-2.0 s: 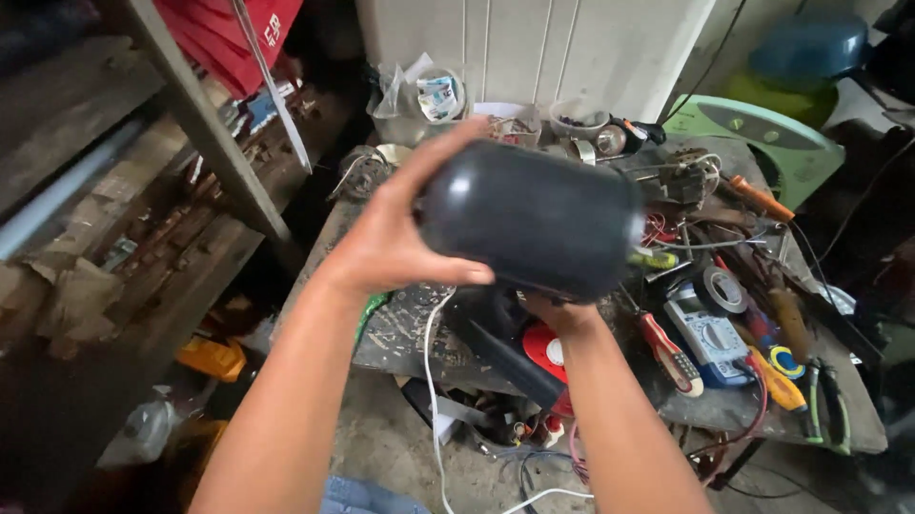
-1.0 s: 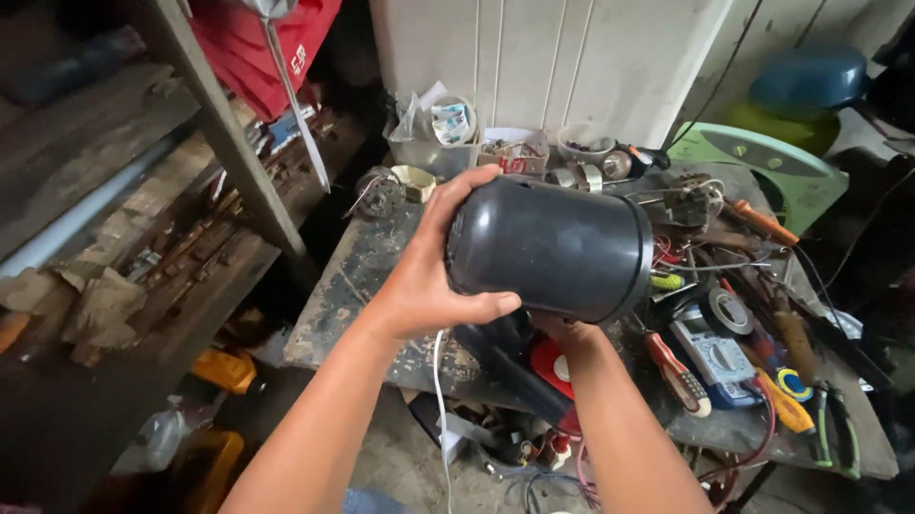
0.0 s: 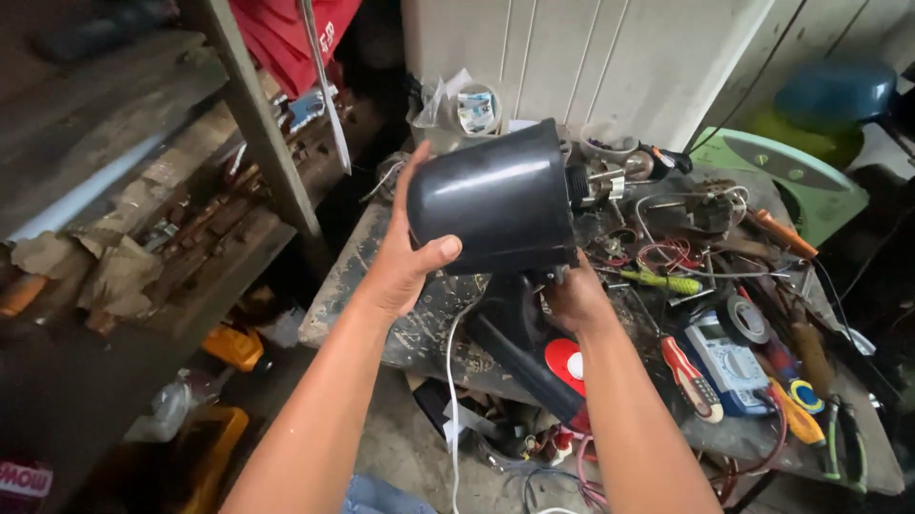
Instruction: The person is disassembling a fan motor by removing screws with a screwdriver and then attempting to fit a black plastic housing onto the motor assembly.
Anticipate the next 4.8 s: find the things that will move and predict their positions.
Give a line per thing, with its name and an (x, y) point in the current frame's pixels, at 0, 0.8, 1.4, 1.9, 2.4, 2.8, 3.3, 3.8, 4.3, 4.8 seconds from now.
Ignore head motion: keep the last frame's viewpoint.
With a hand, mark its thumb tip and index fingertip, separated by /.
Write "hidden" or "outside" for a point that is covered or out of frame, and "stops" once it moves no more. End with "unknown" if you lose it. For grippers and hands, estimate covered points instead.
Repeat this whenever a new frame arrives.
black fan motor assembly with red base and white cord: (508, 250) (502, 253) (551, 238) (662, 212) (703, 240) (702, 225) (586, 183) (500, 165) (450, 198) (463, 197)
green-handled paintbrush: hidden hidden hidden (420, 284) (528, 254) (577, 250) (426, 270) (402, 274) stops
left hand: (467, 246)/(424, 146) (446, 240)/(414, 156) (435, 213)/(429, 148) (397, 307)/(401, 299) (527, 273)/(535, 273) (579, 282)/(581, 284) (414, 299)/(419, 270) (430, 284)/(445, 286) (370, 278)/(361, 267) (446, 286)/(428, 230)
right hand: (536, 261)/(534, 250) (530, 270)/(530, 257) (516, 266)/(533, 233) (622, 248)/(696, 232) (665, 258)/(742, 248) (678, 259)/(753, 248) (542, 220)/(612, 206) (443, 225)/(465, 202) (442, 238)/(462, 218) (443, 218)/(479, 192)

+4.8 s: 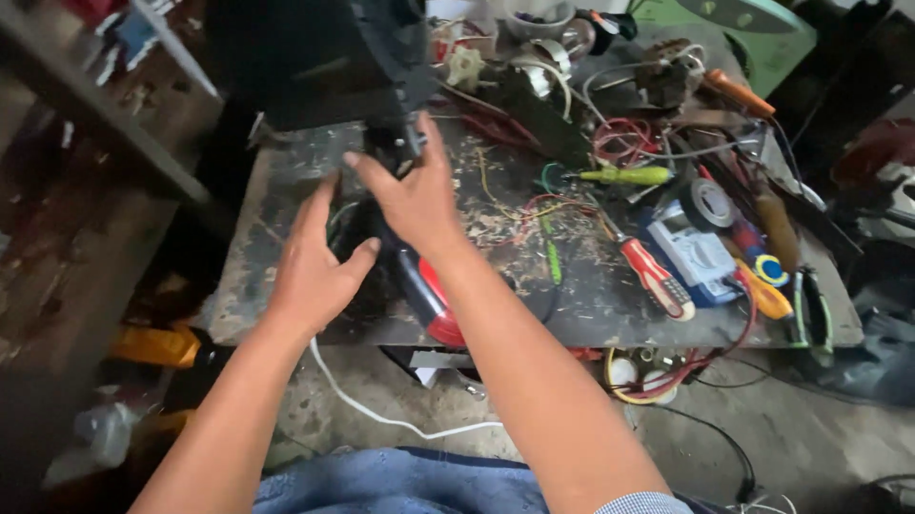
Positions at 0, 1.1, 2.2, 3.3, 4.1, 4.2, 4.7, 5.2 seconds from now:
black fan motor assembly with red base and white cord: (365, 121) (341, 146) (346, 113) (340, 120) (356, 110) (351, 112) (358, 113) (383, 140)
left hand: (371, 241)/(333, 174) (407, 215)/(348, 188) (409, 211)/(355, 152) (402, 218)/(353, 166) (412, 217)/(366, 156) (411, 217)/(364, 156) (410, 212)/(366, 159) (437, 207)/(406, 177)
right hand: (345, 156)/(384, 110) (555, 239)/(552, 238) (391, 178)/(414, 176) (381, 181)/(400, 186) (399, 178)/(406, 182) (394, 175)/(401, 180) (407, 191)/(413, 188) (443, 167)/(454, 117)

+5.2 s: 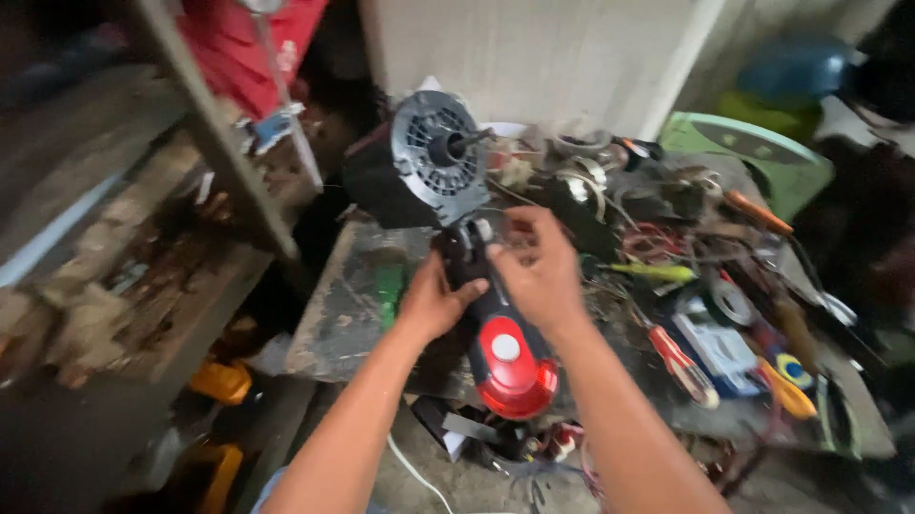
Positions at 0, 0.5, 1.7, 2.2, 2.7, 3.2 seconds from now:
black fan motor assembly with red base and white cord: (450, 221) (468, 209) (483, 267) (490, 305) (486, 293) (485, 278)
left hand: (487, 278)/(464, 251) (497, 268)/(474, 257) (523, 298)/(520, 313) (525, 320)/(529, 336) (479, 388)/(475, 389) (425, 293)/(413, 268)
right hand: (497, 246)/(510, 210) (483, 274)/(499, 249) (510, 296)/(523, 262) (515, 317)/(507, 270) (513, 309)/(495, 258) (515, 283)/(492, 238)

